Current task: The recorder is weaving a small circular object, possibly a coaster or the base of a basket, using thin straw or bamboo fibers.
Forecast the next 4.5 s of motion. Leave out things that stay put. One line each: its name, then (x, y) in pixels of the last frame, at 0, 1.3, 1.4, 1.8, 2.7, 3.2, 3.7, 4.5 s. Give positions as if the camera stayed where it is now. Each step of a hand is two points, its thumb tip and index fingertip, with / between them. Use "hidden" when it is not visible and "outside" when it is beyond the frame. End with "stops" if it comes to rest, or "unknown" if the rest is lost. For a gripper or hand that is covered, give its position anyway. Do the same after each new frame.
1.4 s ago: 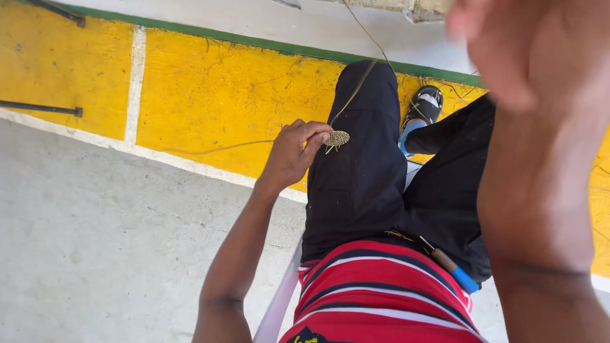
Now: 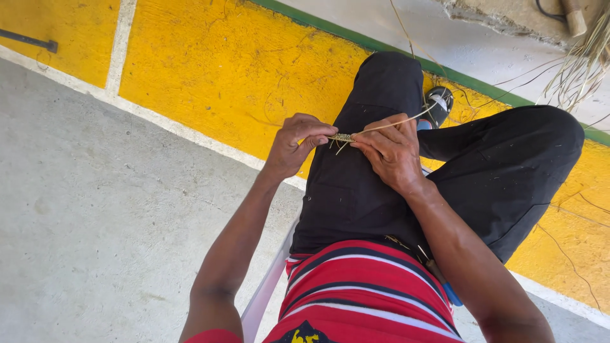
small round woven straw disc: (341, 138) (345, 130) (346, 133) (341, 124) (371, 110) (377, 127) (385, 131) (429, 155)
thin straw weaving strand: (396, 122) (391, 104) (382, 83) (387, 137) (392, 78) (488, 133) (505, 148) (533, 137)
left hand: (330, 142)/(334, 133) (341, 119)/(349, 118) (343, 123)/(350, 121) (336, 129)/(345, 121) (375, 120)/(372, 103) (386, 141)/(382, 117) (392, 149)/(393, 124) (419, 143)/(431, 130)
right hand: (354, 146)/(355, 135) (571, 94)/(560, 94) (494, 113)/(487, 112) (423, 142)/(417, 150) (398, 119)/(406, 114) (392, 134)/(393, 130) (399, 138)/(403, 131) (430, 137)/(427, 130)

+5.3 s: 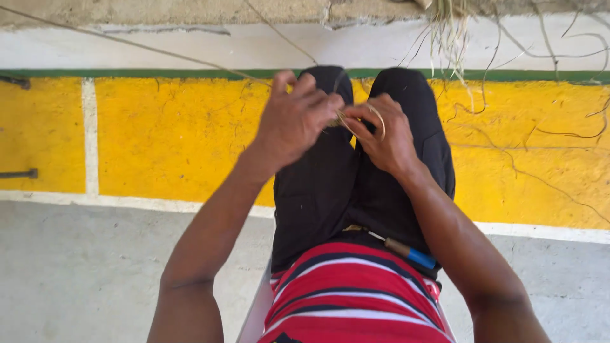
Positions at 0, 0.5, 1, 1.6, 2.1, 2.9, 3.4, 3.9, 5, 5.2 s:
small round woven straw disc: (335, 119) (330, 117) (374, 120) (381, 127) (381, 134) (383, 133) (380, 133) (384, 137) (386, 147) (386, 146)
thin straw weaving strand: (379, 118) (370, 111) (413, 115) (407, 153) (398, 155) (424, 124) (402, 83) (430, 104) (423, 113) (419, 109)
left hand: (336, 116)/(340, 104) (324, 112)/(328, 106) (368, 118)/(378, 113) (375, 134)/(387, 121) (374, 137)/(389, 130) (375, 132)/(385, 125) (375, 124)/(383, 120) (377, 129)/(388, 125) (377, 138)/(391, 129) (376, 139)/(392, 129)
right hand: (345, 122)/(347, 115) (342, 118)/(344, 113) (396, 113)/(398, 96) (401, 134)/(399, 126) (393, 77)/(389, 82) (462, 113)/(481, 104) (456, 136)/(458, 129) (464, 157)/(473, 154) (402, 152)/(403, 147) (398, 148)/(399, 141)

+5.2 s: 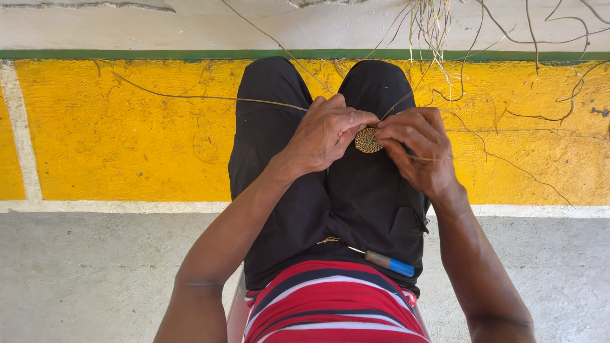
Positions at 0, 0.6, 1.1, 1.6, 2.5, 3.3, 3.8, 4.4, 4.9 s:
small round woven straw disc: (369, 139) (358, 124) (359, 124) (373, 137) (381, 143) (377, 142) (372, 148) stops
awl with blue and brown handle: (383, 260) (379, 252) (392, 252) (383, 168) (391, 168) (392, 172) (386, 177) stops
thin straw weaving strand: (403, 98) (384, 67) (404, 84) (424, 100) (430, 101) (428, 105) (426, 115) (422, 115) (421, 117)
left hand: (359, 131)/(375, 120) (364, 131)/(358, 120) (362, 131)/(354, 122) (375, 144)/(369, 136) (378, 151)/(380, 135) (379, 147)/(382, 138) (373, 155)/(378, 146) (366, 152)/(375, 142) (366, 155)/(374, 144)
right hand: (382, 141)/(383, 135) (377, 260)/(379, 236) (398, 263)/(397, 244) (382, 167)/(383, 149) (387, 173)/(392, 148) (391, 176)/(388, 148) (384, 180)/(386, 158) (382, 181)/(381, 155) (380, 176)/(377, 157)

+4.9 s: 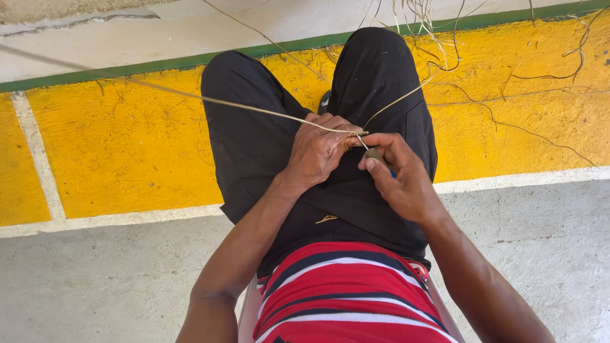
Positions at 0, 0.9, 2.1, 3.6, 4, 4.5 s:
thin straw weaving strand: (403, 97) (408, 106) (406, 104) (411, 106) (411, 108) (407, 110)
left hand: (353, 143)/(359, 131) (356, 142)/(358, 133) (360, 135)/(359, 128) (358, 138)/(359, 130) (359, 130)/(358, 123) (357, 138)/(359, 128)
right hand: (369, 162)/(365, 143) (373, 165)/(370, 137) (374, 160)/(371, 133) (370, 158)/(364, 136) (371, 155)/(367, 126) (370, 156)/(363, 137)

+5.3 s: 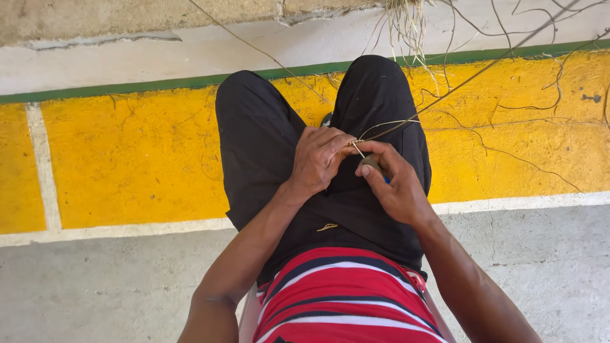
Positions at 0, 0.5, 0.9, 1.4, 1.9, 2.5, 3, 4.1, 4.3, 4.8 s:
small round woven straw disc: (351, 144) (351, 147) (347, 142) (346, 142) (354, 149) (350, 146) (356, 148) (357, 143) (350, 140) (338, 132)
awl with blue and brown handle: (371, 164) (369, 168) (370, 163) (370, 162) (373, 170) (371, 167) (375, 168) (362, 226) stops
thin straw weaving strand: (398, 121) (396, 124) (395, 125) (400, 124) (402, 125) (402, 127) (399, 122) (401, 118) (439, 109) (370, 95)
left hand: (350, 151)/(353, 141) (351, 153)/(354, 143) (355, 150)/(355, 141) (354, 147)/(356, 140) (353, 155)/(355, 144) (353, 151)/(356, 141) (356, 156)/(359, 144) (352, 147)/(357, 130) (347, 145)/(356, 131) (334, 137)/(343, 127)
right hand: (363, 171)/(358, 151) (362, 172)/(361, 150) (367, 167)/(362, 145) (364, 166)/(362, 140) (366, 174)/(363, 151) (367, 169)/(363, 145) (369, 173)/(366, 149) (441, 97)/(427, 101) (588, 93)/(557, 93) (530, 167)/(557, 134)

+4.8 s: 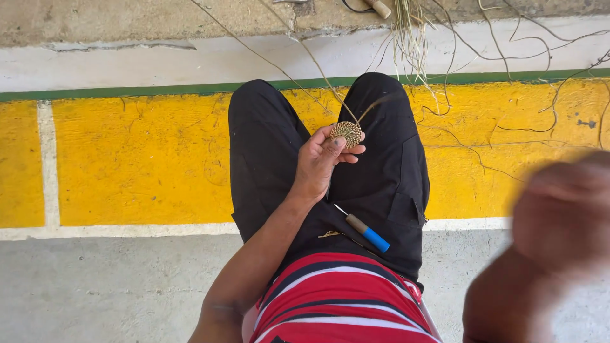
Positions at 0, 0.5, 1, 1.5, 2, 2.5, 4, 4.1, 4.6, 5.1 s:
small round woven straw disc: (346, 134) (359, 138) (359, 139) (359, 143) (359, 143) (358, 144) (362, 155) (363, 156) (366, 144) (363, 150)
thin straw weaving strand: (383, 99) (399, 80) (423, 68) (468, 68) (461, 151) (475, 163) (410, 210) (411, 188) (400, 146) (380, 166)
left hand: (342, 138)/(351, 130) (352, 142)/(362, 137) (352, 144)/(360, 138) (353, 146)/(361, 141) (356, 148)/(362, 142) (355, 148)/(360, 142) (354, 155)/(363, 155) (355, 157)/(363, 156) (359, 151)/(367, 145) (362, 150)/(364, 140)
right hand: (532, 178)/(559, 147) (386, 145)/(394, 144) (380, 145)/(386, 144) (383, 143)/(390, 141) (378, 147)/(384, 140) (375, 146)/(381, 142) (375, 152)/(371, 147) (383, 140)/(380, 136) (406, 134)/(405, 128) (373, 158)/(374, 149)

